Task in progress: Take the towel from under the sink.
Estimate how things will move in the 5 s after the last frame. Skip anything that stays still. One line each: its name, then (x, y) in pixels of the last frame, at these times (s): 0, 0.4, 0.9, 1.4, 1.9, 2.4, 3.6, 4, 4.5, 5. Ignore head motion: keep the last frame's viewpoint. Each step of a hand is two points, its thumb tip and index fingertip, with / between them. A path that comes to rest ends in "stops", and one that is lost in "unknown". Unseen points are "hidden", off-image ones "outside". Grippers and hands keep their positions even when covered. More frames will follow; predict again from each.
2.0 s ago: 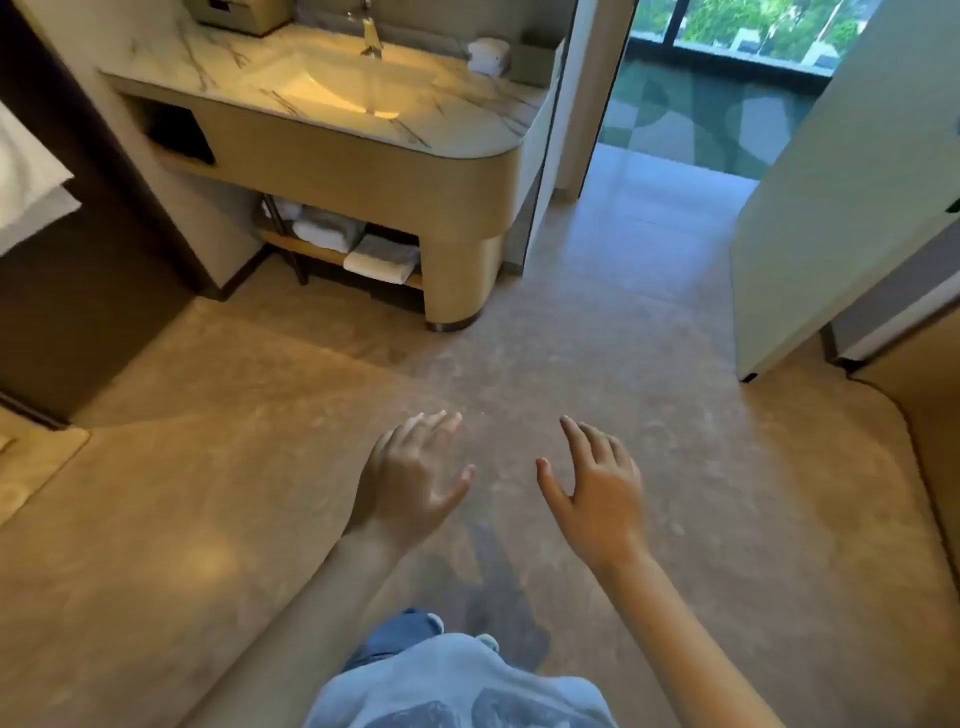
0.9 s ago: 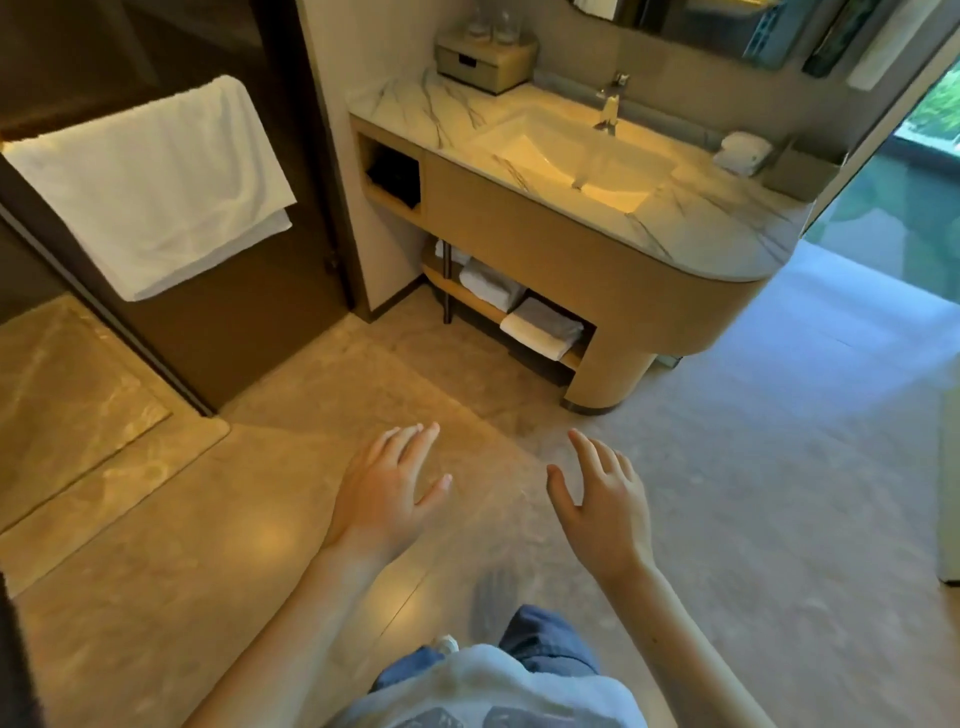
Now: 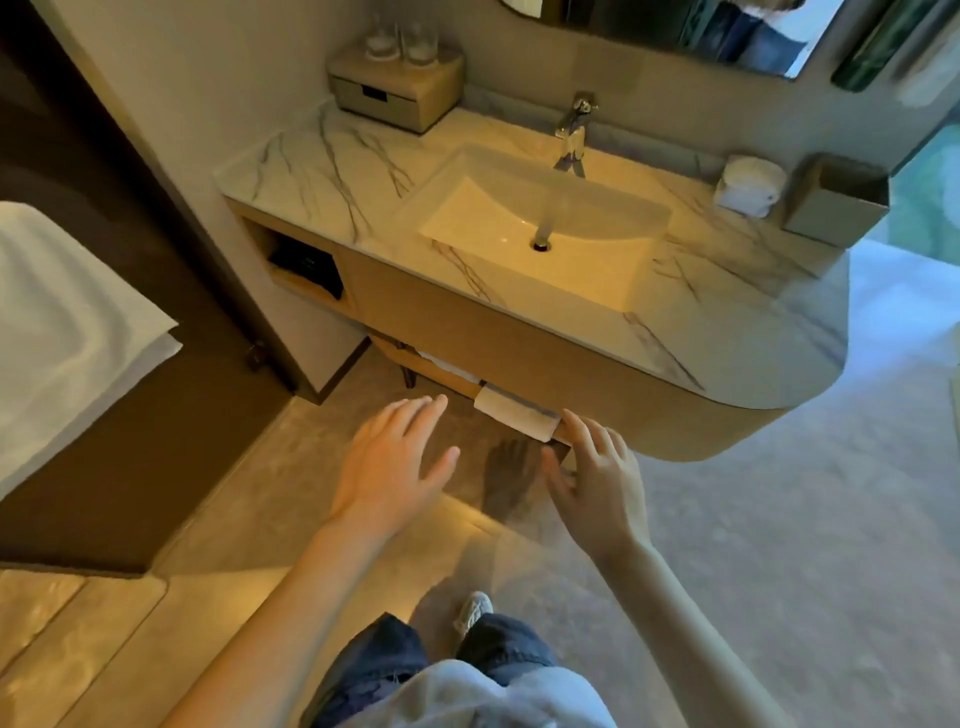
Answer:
white rectangular floor towel: (516, 411) (516, 411) (516, 411) (516, 411) (516, 411) (516, 411) (515, 411) (512, 423) (504, 433) (466, 447)
left hand: (452, 444)/(439, 396) (453, 373)/(455, 336) (415, 364)/(429, 333) (451, 411)/(457, 389) (471, 452)/(477, 435) (480, 440)/(487, 421) (486, 406)/(487, 397) (487, 420)/(489, 410) (479, 430)/(484, 411) (428, 446)/(438, 423)
right hand: (548, 450)/(567, 417) (526, 391)/(552, 368) (479, 367)/(504, 358) (491, 416)/(507, 405) (492, 449)/(506, 443) (505, 448)/(515, 437) (532, 430)/(537, 425) (534, 439)/(540, 433) (520, 450)/(537, 435) (489, 472)/(512, 449)

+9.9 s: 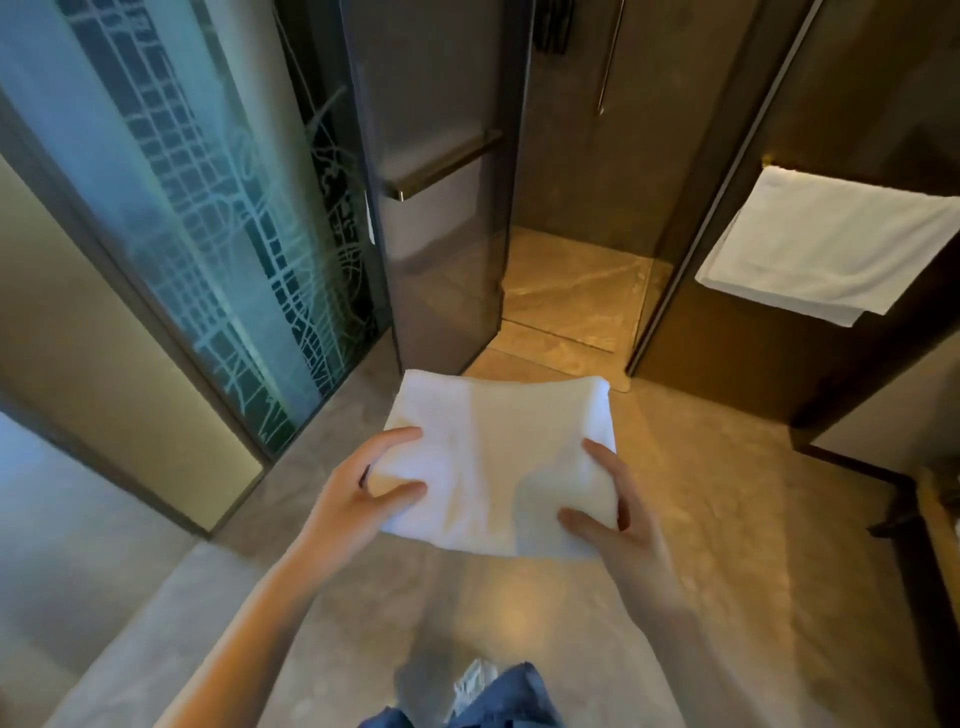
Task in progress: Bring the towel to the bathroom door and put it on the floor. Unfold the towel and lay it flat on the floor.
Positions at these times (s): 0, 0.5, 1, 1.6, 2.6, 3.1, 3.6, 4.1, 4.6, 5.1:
white rectangular floor towel: (497, 464) (553, 338) (559, 275) (570, 348) (551, 421) stops
left hand: (425, 480)/(420, 428) (499, 346)/(498, 310) (518, 280)/(523, 256) (544, 349)/(546, 334) (533, 421)/(534, 410) (550, 423)/(553, 409) (549, 425)/(550, 412) (548, 416)/(553, 409) (544, 411)/(549, 397) (543, 411)/(549, 397)
right hand: (562, 513)/(590, 445) (600, 379)/(627, 331) (594, 305)/(615, 274) (589, 368)/(603, 349) (565, 433)/(573, 421) (554, 422)/(562, 411) (553, 424)/(561, 412) (561, 419)/(565, 408) stops

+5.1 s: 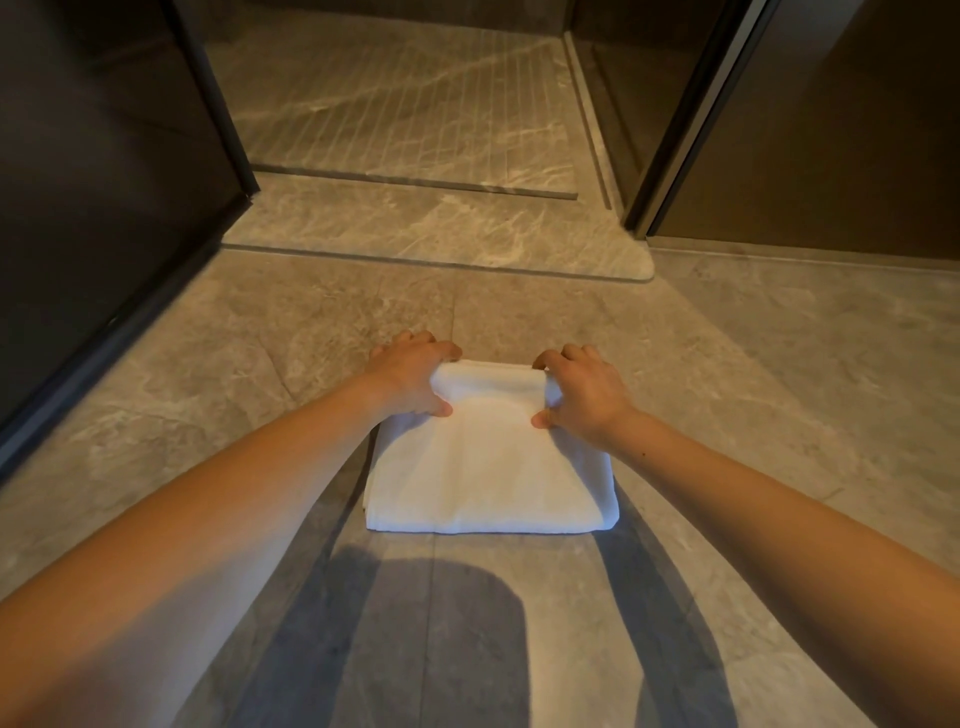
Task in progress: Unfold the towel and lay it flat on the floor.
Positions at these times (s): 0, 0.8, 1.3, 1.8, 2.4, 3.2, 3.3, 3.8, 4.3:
white rectangular floor towel: (492, 446) (493, 444) (493, 443) (491, 445) (504, 469) (498, 566) (492, 586) (490, 576) (488, 576)
left hand: (452, 406)/(457, 350) (451, 408)/(456, 363) (449, 403)/(456, 359) (446, 398)/(445, 370) (446, 405)/(441, 388) (431, 704)/(436, 641) outside/(439, 669) outside outside/(487, 613)
right hand: (531, 418)/(539, 361) (532, 417)/(537, 356) (531, 414)/(542, 367) (528, 393)/(542, 375) (568, 423)/(571, 402) (607, 683)/(601, 639) (606, 714)/(598, 675) outside outside/(511, 612)

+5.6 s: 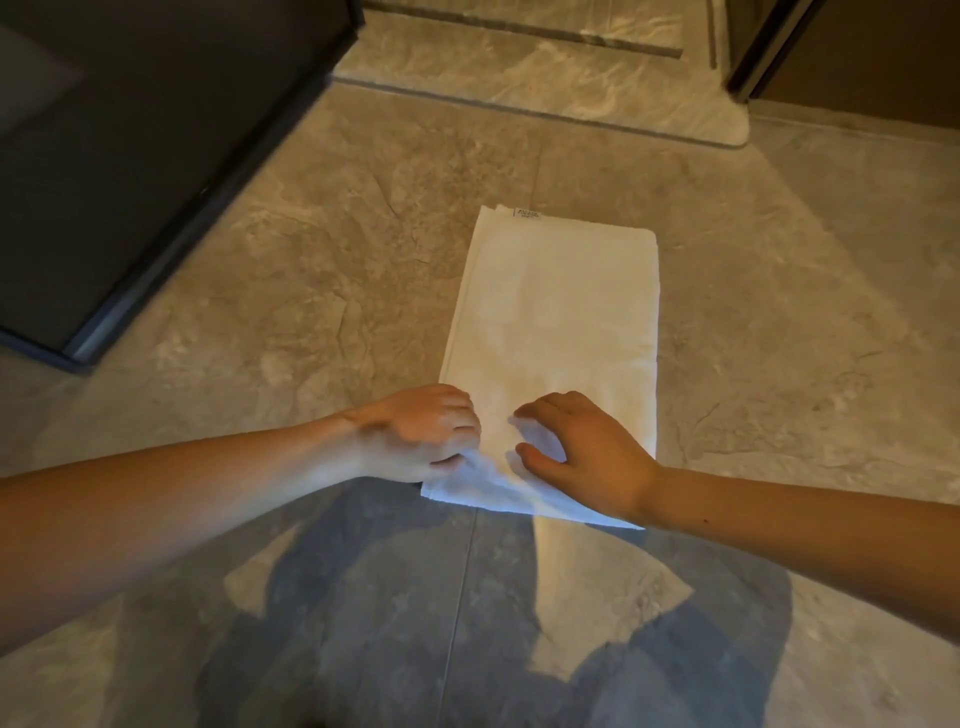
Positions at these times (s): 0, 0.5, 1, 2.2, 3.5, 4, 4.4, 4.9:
white rectangular floor towel: (550, 360) (551, 359) (552, 354) (629, 354) (666, 367) (652, 371) (648, 376) (646, 383)
right hand: (517, 444)/(511, 413) (512, 427)/(509, 423) (531, 419)/(529, 415) (782, 342)/(789, 322) (902, 498)/(903, 496) (785, 422)/(797, 380) (792, 425)/(802, 382) (658, 399)/(703, 361)

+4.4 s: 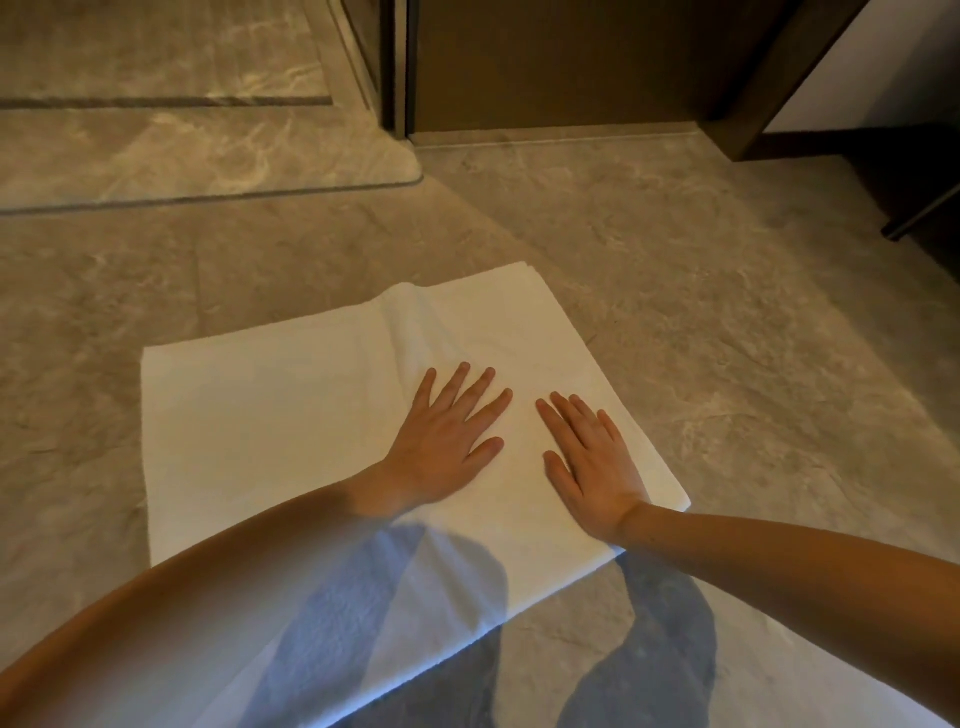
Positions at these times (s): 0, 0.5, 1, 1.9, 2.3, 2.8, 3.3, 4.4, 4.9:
white rectangular floor towel: (405, 458) (401, 472) (347, 474) (329, 473) (272, 465) (172, 498) (166, 495) (144, 505) (135, 521)
left hand: (499, 436)/(506, 388) (382, 409)/(400, 364) (312, 442)/(305, 387) (327, 439)/(340, 388) (250, 432)/(249, 377) (132, 476)/(124, 415) (69, 463)/(49, 406) outside outside
right hand: (548, 448)/(543, 399) (413, 491)/(448, 421) (398, 493)/(392, 411) (344, 478)/(369, 406) (279, 465)/(287, 390) (167, 507)/(177, 422) (165, 506)/(175, 421) (136, 619)/(120, 535) (134, 620)/(117, 536)

